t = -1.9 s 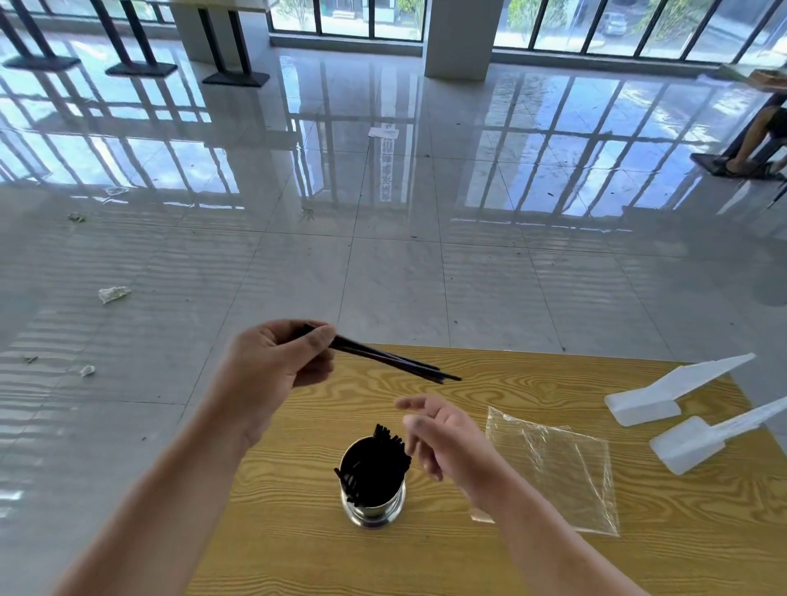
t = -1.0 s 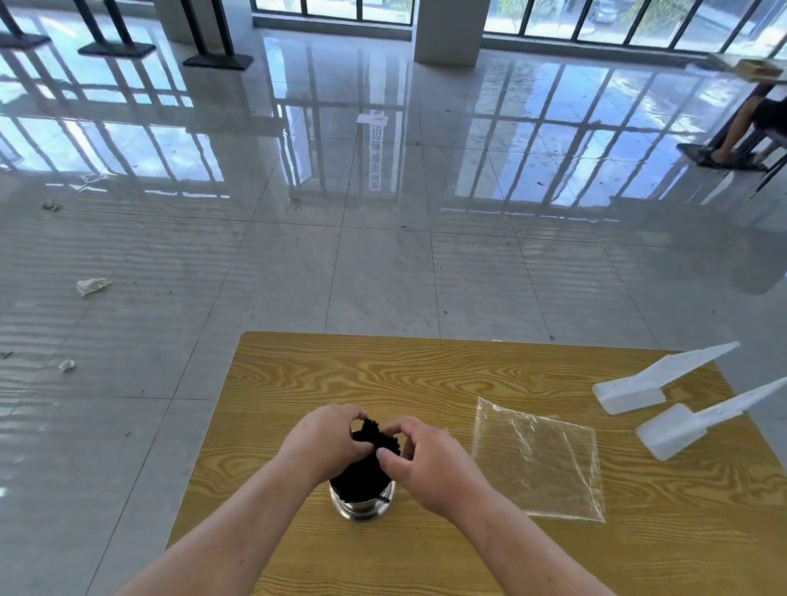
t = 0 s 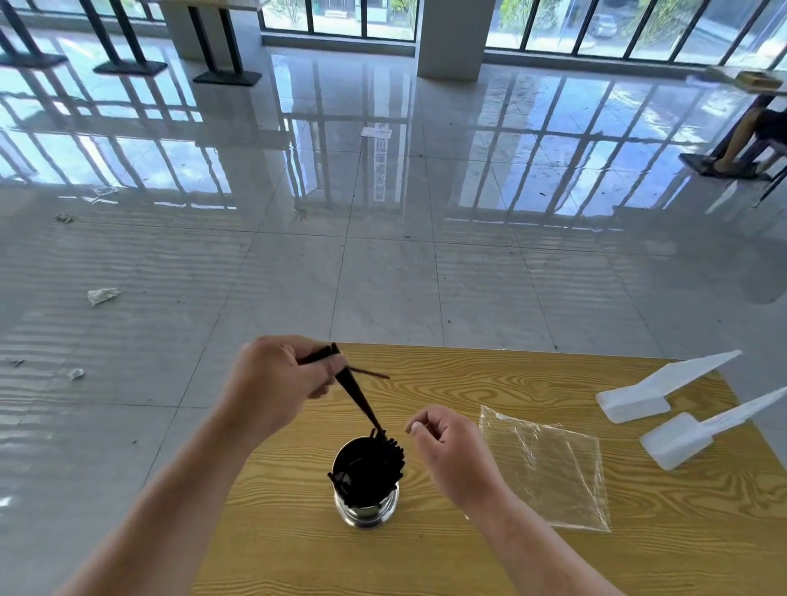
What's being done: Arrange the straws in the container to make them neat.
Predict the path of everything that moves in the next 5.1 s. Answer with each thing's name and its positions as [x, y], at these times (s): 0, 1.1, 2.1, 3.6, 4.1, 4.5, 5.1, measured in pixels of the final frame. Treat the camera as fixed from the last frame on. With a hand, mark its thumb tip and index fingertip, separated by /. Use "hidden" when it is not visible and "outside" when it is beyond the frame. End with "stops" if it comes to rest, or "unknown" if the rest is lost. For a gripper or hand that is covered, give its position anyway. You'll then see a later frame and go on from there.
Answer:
bunch of black straws: hidden hidden hidden hidden hidden [350, 442] [385, 365]
left hand: [341, 359]/[344, 360] [357, 434]/[345, 417] [361, 421]/[359, 424] [384, 529]/[367, 470] [362, 474]/[368, 466] [357, 444]/[361, 437] [333, 364]/[336, 353]
right hand: [413, 427]/[406, 442] [387, 420]/[392, 408] [409, 430]/[400, 434] [388, 464]/[389, 478] [396, 466]/[393, 476] [411, 441]/[407, 452] [386, 441]/[382, 421]

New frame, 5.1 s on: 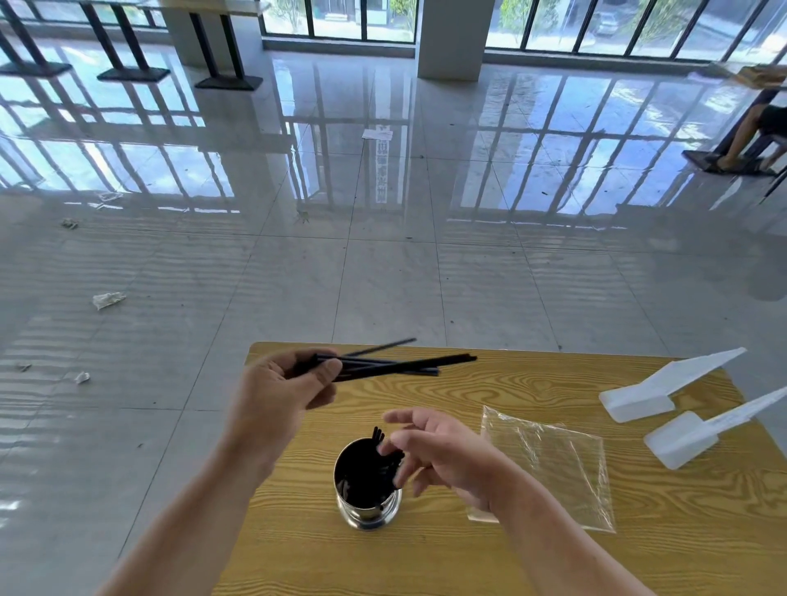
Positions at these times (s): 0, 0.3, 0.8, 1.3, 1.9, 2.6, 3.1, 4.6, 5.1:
bunch of black straws: [384, 366] [424, 390] [421, 405] hidden hidden hidden hidden hidden hidden
single black straw: [369, 350] [395, 354] [395, 354] [395, 354] [303, 400] [372, 432] hidden hidden hidden
bunch of black straws: hidden hidden hidden hidden hidden hidden hidden [337, 444] [382, 398]
left hand: [332, 366]/[335, 354] [367, 423]/[373, 414] [339, 445]/[344, 444] [292, 434]/[280, 421] [288, 440]/[285, 448] [350, 465]/[341, 435] [390, 511]/[380, 477] [343, 430]/[341, 426] [325, 396]/[328, 392]
right hand: [386, 442]/[382, 421] [411, 357]/[394, 379] [411, 382]/[402, 415] [387, 444]/[387, 425] [414, 448]/[412, 443] [374, 419]/[381, 442] [388, 471]/[382, 489] [422, 442]/[411, 440] [392, 399]/[386, 388]

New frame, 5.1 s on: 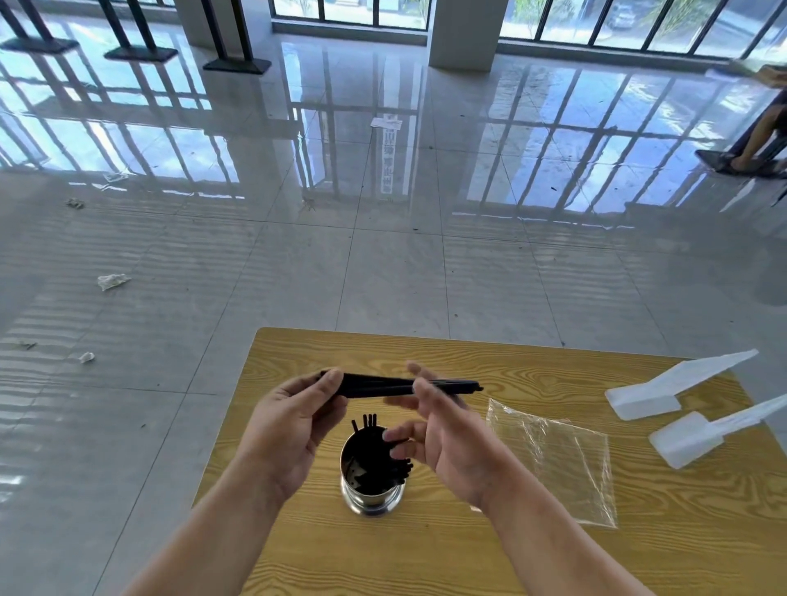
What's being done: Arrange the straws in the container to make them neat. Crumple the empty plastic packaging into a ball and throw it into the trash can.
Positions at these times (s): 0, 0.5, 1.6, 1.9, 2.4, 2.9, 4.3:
bunch of black straws: [393, 386] [394, 434] hidden hidden hidden hidden hidden
clear plastic packaging: [550, 465] [550, 465] [550, 465] [545, 465] [574, 458] [600, 490] outside
left hand: [337, 381]/[339, 378] [340, 417]/[333, 414] [527, 475]/[516, 420] [517, 514]/[513, 464] [551, 474]/[545, 474] [609, 529]/[598, 488] outside
right hand: [405, 387]/[396, 377] [386, 410]/[397, 440] [565, 458]/[575, 437] [555, 490]/[561, 462] [576, 482]/[581, 469] [586, 482]/[575, 469] outside

